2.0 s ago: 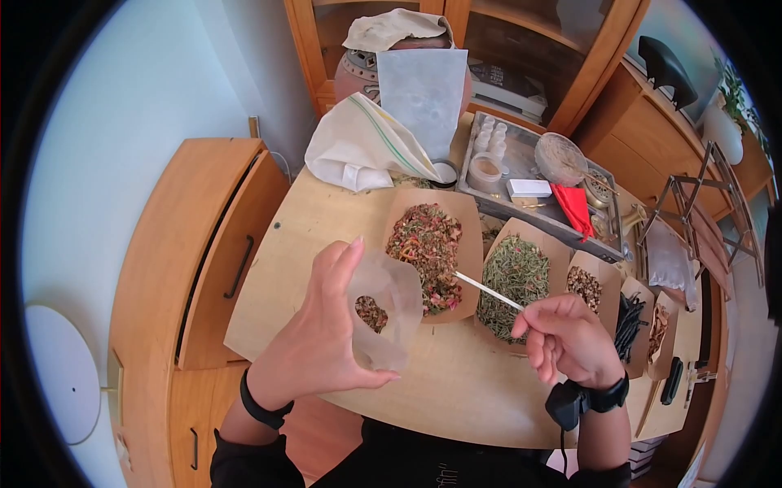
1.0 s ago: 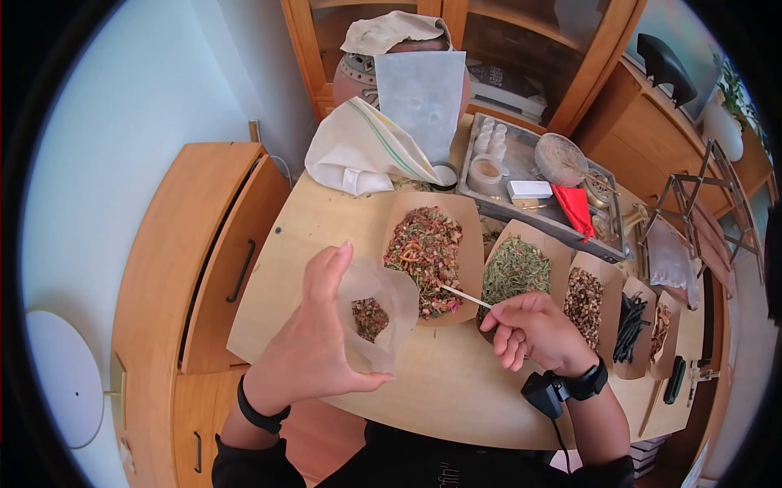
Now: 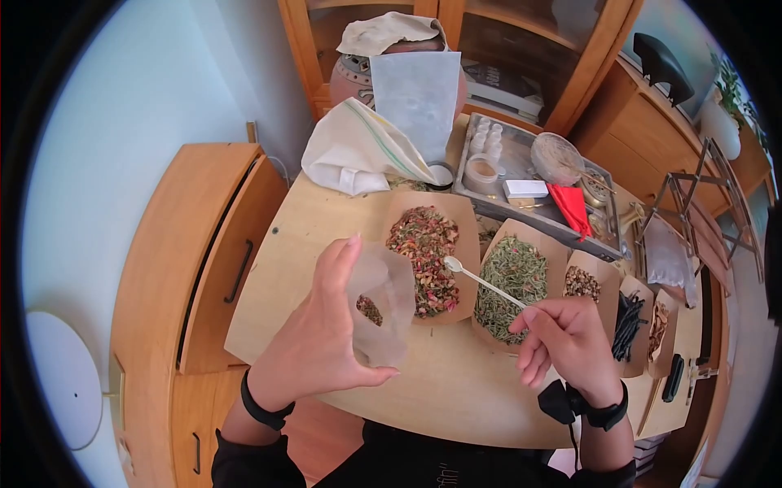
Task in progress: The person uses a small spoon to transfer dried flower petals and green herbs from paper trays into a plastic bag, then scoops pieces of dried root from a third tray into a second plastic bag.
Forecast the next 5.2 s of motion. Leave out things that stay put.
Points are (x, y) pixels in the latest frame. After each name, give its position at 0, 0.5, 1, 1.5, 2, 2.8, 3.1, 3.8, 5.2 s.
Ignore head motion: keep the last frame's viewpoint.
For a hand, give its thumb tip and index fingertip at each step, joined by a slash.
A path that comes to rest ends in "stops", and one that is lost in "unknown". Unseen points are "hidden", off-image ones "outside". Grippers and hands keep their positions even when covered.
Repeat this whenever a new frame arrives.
small white spoon: (489, 285) (462, 295) (470, 291) (447, 318) (434, 337) (463, 288) (463, 284) (472, 285) (450, 321)
left hand: (392, 374)/(346, 232) (394, 373)/(350, 232) (398, 376)/(362, 239) (396, 377)/(360, 244) (364, 323)/(398, 299) (351, 330)/(372, 317) (356, 322)/(383, 313) (373, 325)/(389, 310) (378, 330)/(396, 313)
right hand: (527, 318)/(513, 341) (487, 306)/(477, 326) (507, 305)/(493, 327) (500, 335)/(484, 360) (483, 361)/(475, 380) (496, 303)/(485, 323) (496, 296)/(485, 317) (511, 322)/(498, 342) (496, 341)/(487, 363)

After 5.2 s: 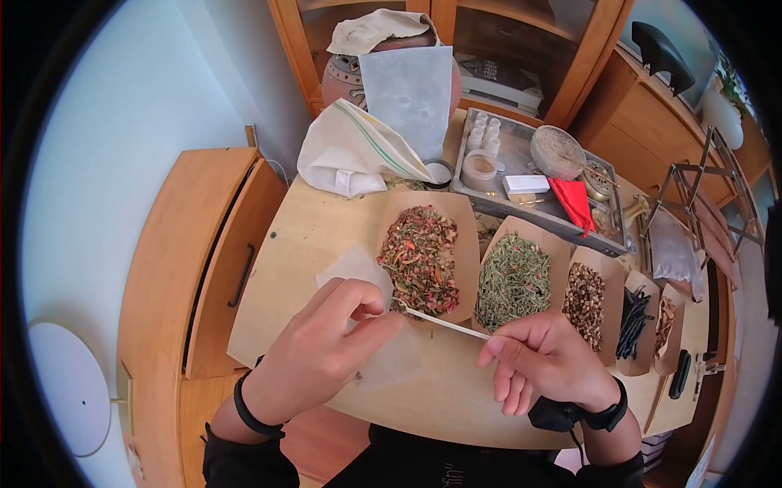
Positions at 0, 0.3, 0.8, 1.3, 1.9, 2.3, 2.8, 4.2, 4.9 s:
small white spoon: (447, 325) (459, 307) (468, 298) (451, 333) (467, 295) (467, 288) (446, 324) (433, 244) (481, 217)
translucent plastic bag with dried petals: (370, 316) (376, 311) (346, 311) (384, 307) (360, 317) (377, 307) (377, 310) (372, 319) (380, 317)
left hand: (373, 336)/(390, 318) (371, 336)/(387, 322) (302, 338)/(319, 332) (349, 328)/(383, 321) (332, 336)/(350, 320) (368, 330)/(385, 310) (369, 330)/(387, 311) (359, 345)/(387, 332) (364, 350)/(396, 333)
right hand: (495, 345)/(486, 367) (503, 320)/(490, 346) (513, 313)/(500, 338) (502, 362)/(495, 377) (500, 308)/(492, 329) (502, 301)/(492, 324) (499, 344)/(490, 365) (483, 248)/(473, 240) (512, 194)/(509, 202)

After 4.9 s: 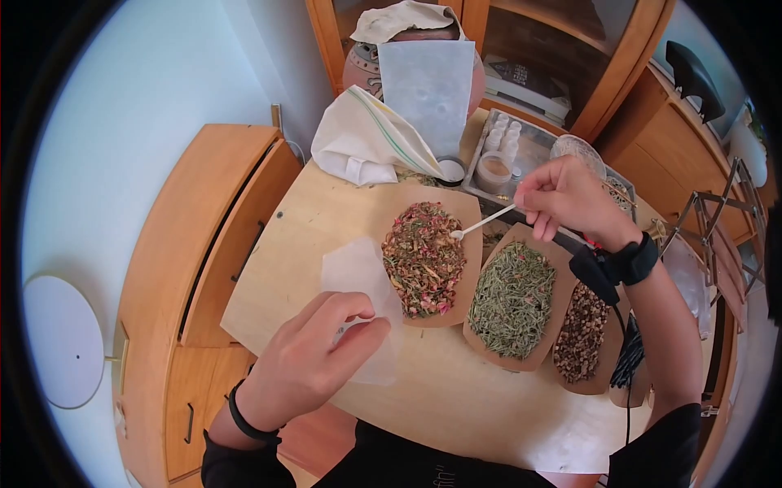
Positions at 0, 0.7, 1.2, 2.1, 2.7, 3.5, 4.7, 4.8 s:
small white spoon: (487, 220) (470, 236) (444, 265) (470, 250) (443, 277) (463, 251) (468, 252) (459, 256)
left hand: (345, 339)/(379, 326) (356, 324)/(368, 311) (360, 321)/(378, 305) (350, 325)/(383, 307) (355, 324)/(385, 307) unknown
right hand: (523, 200)/(519, 208) (508, 224)/(503, 230) (501, 239)/(493, 248) (507, 238)/(502, 245) (495, 255)/(491, 261) (497, 238)/(493, 246) (502, 236)/(499, 242) (490, 239)/(487, 247)

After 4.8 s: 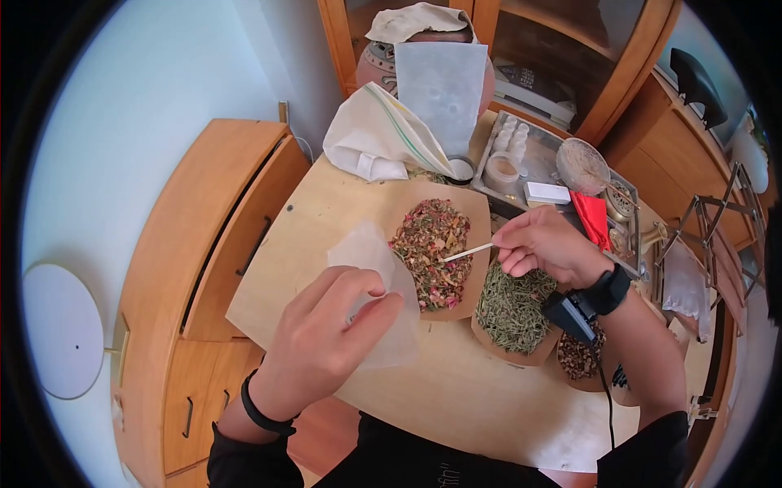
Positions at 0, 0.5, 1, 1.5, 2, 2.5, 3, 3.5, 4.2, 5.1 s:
small white spoon: (468, 251) (475, 239) (457, 250) (477, 254) (476, 252) (449, 268) (481, 245) (462, 251) (450, 265) (471, 258)
right hand: (498, 236)/(495, 244) (516, 226)/(509, 232) (512, 227)/(508, 238) (511, 241)/(507, 246) (514, 241)/(507, 248) (500, 242)/(495, 251) (515, 232)/(513, 239) (502, 238)/(496, 245) (510, 243)/(505, 251) (503, 245)/(499, 253)

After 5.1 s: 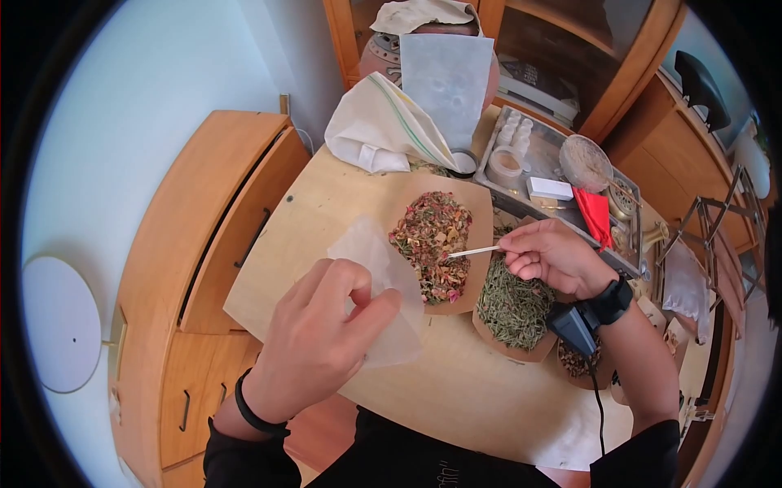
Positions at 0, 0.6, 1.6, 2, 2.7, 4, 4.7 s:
small white spoon: (473, 251) (454, 254) (466, 255) (482, 241) (503, 226) (440, 278) (468, 198)
translucent plastic bag with dried petals: (379, 292) (379, 297) (377, 293) (377, 294) (376, 295) (380, 297) (349, 306)
left hand: (351, 313)/(387, 297) (360, 313)/(388, 297) (348, 317)/(377, 299) (355, 312)/(379, 299) (342, 319)/(376, 299) (354, 312)/(378, 300) (298, 339)/(318, 323)
right hand: (506, 239)/(501, 247) (505, 228)/(500, 239) (496, 243)/(494, 250) (531, 226)/(523, 234) (541, 214)/(537, 219) (496, 249)/(490, 262) (507, 189)/(502, 195)

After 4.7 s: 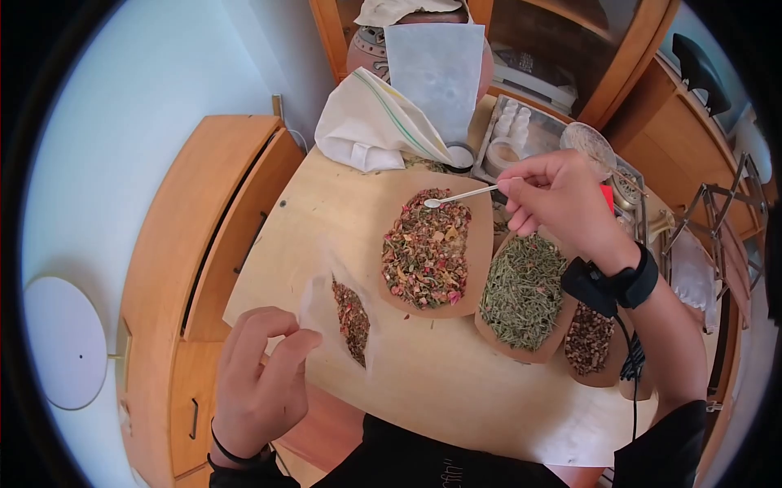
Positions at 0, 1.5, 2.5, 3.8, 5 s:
small white spoon: (466, 195) (491, 233) (483, 253) (458, 265) (475, 265)
translucent plastic bag with dried petals: (343, 317) (380, 297) (370, 313) (382, 295) (374, 293)
left hand: (294, 353)/(312, 338) (347, 326)/(369, 307) (319, 340)/(346, 327) (354, 322)/(370, 309) (333, 322)/(346, 308)
right hand: (507, 184)/(501, 191) (538, 216)/(528, 226) (515, 240)/(511, 248) (524, 245)/(514, 255) (517, 259)/(511, 266)

